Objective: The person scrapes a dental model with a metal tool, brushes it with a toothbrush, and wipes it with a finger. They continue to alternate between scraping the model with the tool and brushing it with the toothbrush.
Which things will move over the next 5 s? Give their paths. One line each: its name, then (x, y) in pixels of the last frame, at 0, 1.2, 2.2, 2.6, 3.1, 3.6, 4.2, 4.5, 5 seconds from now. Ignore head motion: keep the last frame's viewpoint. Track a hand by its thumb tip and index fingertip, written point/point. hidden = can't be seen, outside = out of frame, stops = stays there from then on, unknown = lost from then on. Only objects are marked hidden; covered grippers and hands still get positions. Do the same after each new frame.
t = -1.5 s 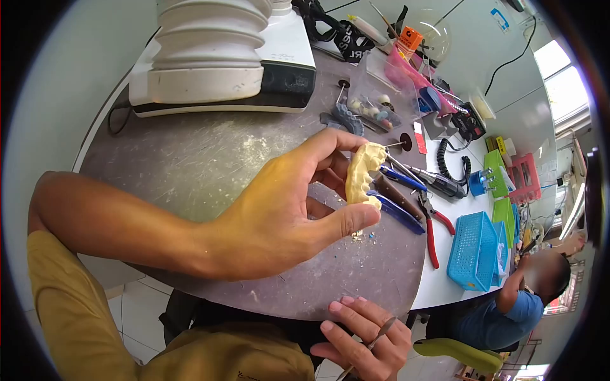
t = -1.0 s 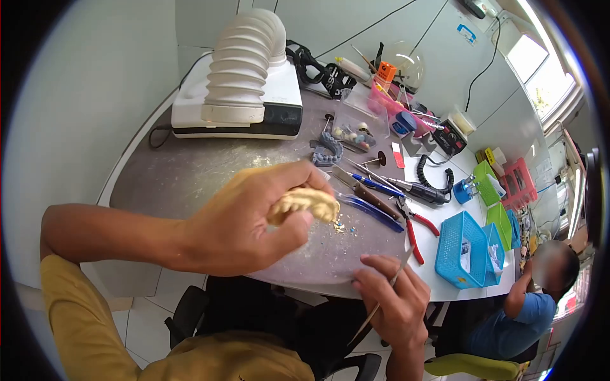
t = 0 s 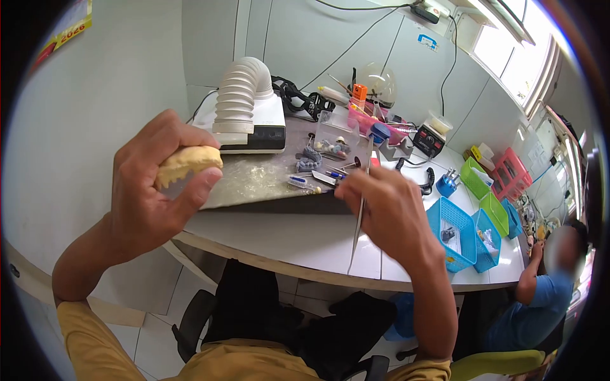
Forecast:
yellow plaster dental model: (190, 163) (358, 208) (353, 206) (351, 208) (353, 212) (352, 212) (351, 206) stops
thin metal scraping tool: (361, 206) (417, 244) (386, 251) (386, 256) (382, 254) (391, 247) (387, 253) (385, 253) (379, 254)
gray work mat: (272, 177) (289, 193) stops
left hand: (214, 167)/(205, 150) (353, 213)/(362, 204) (350, 207)/(364, 189) (347, 224)/(367, 186) (342, 229)/(367, 195) (341, 230)/(366, 192) (342, 222)/(367, 184) stops
right hand: (348, 191)/(351, 192) (444, 242)/(393, 237) (368, 232)/(378, 226) (364, 237)/(374, 232) (361, 238)/(372, 234) (372, 230)/(384, 229) (371, 237)/(380, 233) (365, 237)/(374, 234) (360, 239)/(370, 236)

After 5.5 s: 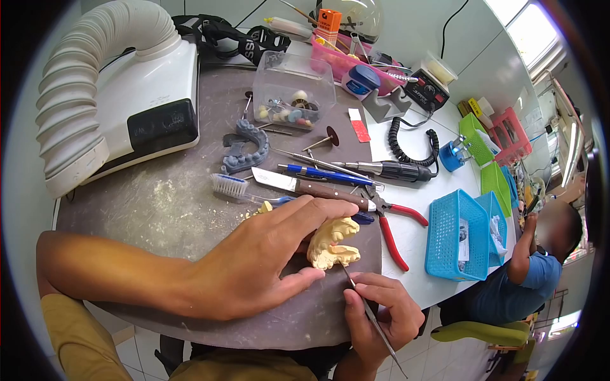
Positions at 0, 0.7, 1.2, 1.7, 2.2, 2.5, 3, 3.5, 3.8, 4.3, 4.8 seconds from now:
yellow plaster dental model: (331, 244) (331, 243) (331, 242) (332, 242) (330, 244) (328, 250) (334, 258) (333, 255) stops
thin metal scraping tool: (373, 319) (370, 319) (368, 320) (370, 314) (384, 311) (383, 313) (361, 308) (360, 305) stops
left hand: (315, 269)/(354, 203) (313, 269)/(351, 204) (313, 267)/(349, 204) (316, 271)/(352, 204) (312, 264)/(352, 203) (307, 259)/(353, 210) (316, 251)/(346, 231) (323, 287)/(356, 214) (322, 286)/(349, 210) (323, 283)/(346, 217) (323, 284)/(347, 218)
right hand: (337, 286)/(359, 285) (334, 287)/(354, 284) (336, 285)/(353, 284) (342, 284)/(359, 283) (346, 285)/(374, 276) (360, 290)/(373, 283) (339, 289)/(353, 285) (336, 288)/(350, 281) (336, 290)/(349, 284) (337, 287)/(351, 282) (337, 292)/(353, 286)

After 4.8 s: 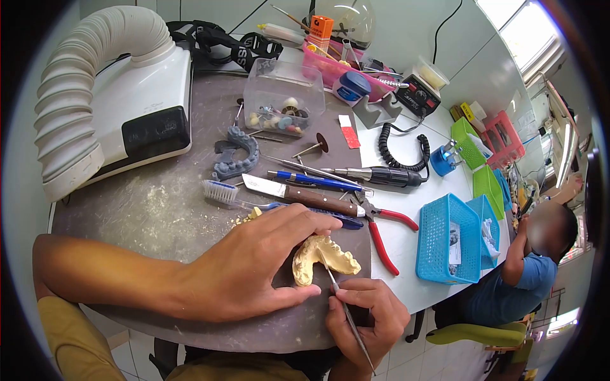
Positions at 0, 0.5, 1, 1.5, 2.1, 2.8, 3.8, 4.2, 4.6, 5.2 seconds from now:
thin metal scraping tool: (346, 311) (341, 313) (350, 315) (348, 317) (350, 317) (353, 318) (355, 315) (351, 317) (353, 313) (362, 315)
left hand: (312, 288)/(335, 223) (318, 295)/(338, 222) (317, 299)/(338, 224) (315, 300)/(338, 227) (313, 300)/(340, 231) (316, 294)/(340, 233) stops
right hand: (327, 296)/(342, 290) (325, 296)/(334, 293) (330, 300)/(344, 296) (327, 303)/(342, 299) (333, 306)/(343, 298) (336, 301)/(345, 298) (337, 295)/(347, 292) (335, 298)/(342, 295) (336, 296)/(344, 291) (350, 299)/(353, 296)

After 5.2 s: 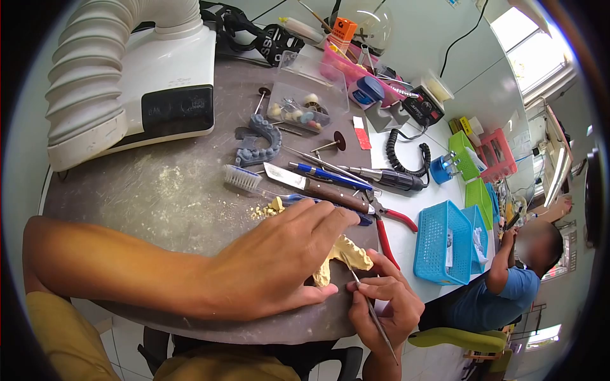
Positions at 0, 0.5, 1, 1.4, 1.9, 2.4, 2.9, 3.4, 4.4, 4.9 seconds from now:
thin metal scraping tool: (370, 307) (365, 306) (364, 307) (370, 310) (360, 304) (359, 303) (358, 306) (366, 303) (360, 307) (359, 306)
right hand: (357, 291)/(362, 288) (348, 289)/(358, 287) (346, 284)/(355, 283) (352, 286)/(359, 286) (347, 287)/(350, 286) (340, 287)/(348, 284) (338, 285)/(348, 284) (346, 287)/(355, 283) (342, 292)/(349, 287) (342, 291)/(349, 288)

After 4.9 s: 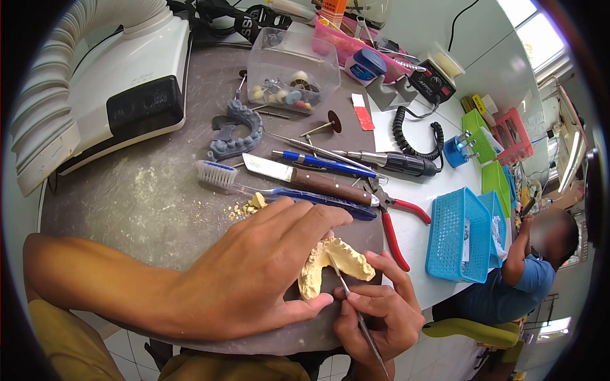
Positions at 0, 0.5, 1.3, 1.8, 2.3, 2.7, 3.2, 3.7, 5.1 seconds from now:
yellow plaster dental model: (332, 259) (332, 258) (332, 262) (333, 262) (334, 259) (333, 261) (335, 264) (284, 285) (276, 273)
thin metal scraping tool: (359, 315) (358, 315) (361, 317) (361, 316) (357, 314) (360, 314) (400, 327) (351, 158) (351, 158)
blue toothbrush: (284, 193) (284, 193) (284, 193) (284, 193) (284, 193) (284, 193) (284, 193) (284, 193) (353, 277)
left hand: (322, 293)/(347, 216) (321, 293)/(348, 219) (326, 296)/(352, 220) (325, 296)/(352, 222) (325, 295)/(351, 223) (326, 296)/(352, 217) (327, 301)/(348, 230) (252, 303)/(291, 257) (251, 267)/(261, 239)
right hand: (340, 298)/(347, 295) (338, 297)/(348, 295) (343, 302)/(351, 297) (342, 298)/(351, 295) (342, 296)/(350, 297) (338, 297)/(347, 294) (378, 306)/(393, 304) (425, 210)/(444, 190) (376, 299)/(365, 263)

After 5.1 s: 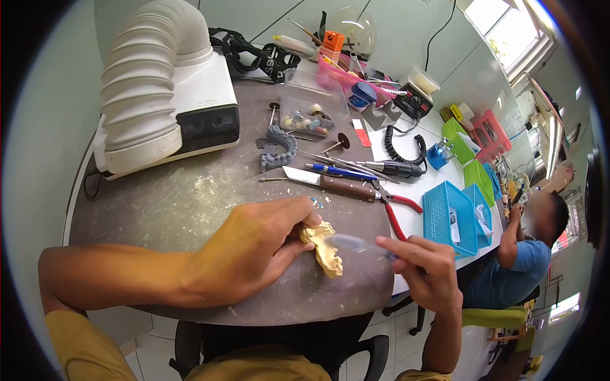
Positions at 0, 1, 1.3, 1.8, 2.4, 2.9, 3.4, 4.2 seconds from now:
blue toothbrush: (372, 250) (386, 234) (360, 259) (369, 260) (375, 234) (365, 256) (382, 255) (381, 262)
left hand: (301, 244)/(311, 219) (301, 243)/(310, 220) (302, 240)/(311, 217) (304, 243)/(322, 208) (300, 242)/(327, 207) (297, 241)/(327, 208) (318, 283)/(344, 211) (316, 283)/(344, 216)
right hand: (391, 263)/(380, 232) (398, 250)/(397, 219) (386, 260)/(384, 231) (386, 269)/(377, 243) (386, 261)/(385, 231) (391, 262)/(390, 234) (397, 272)/(396, 245) (397, 276)/(392, 251)

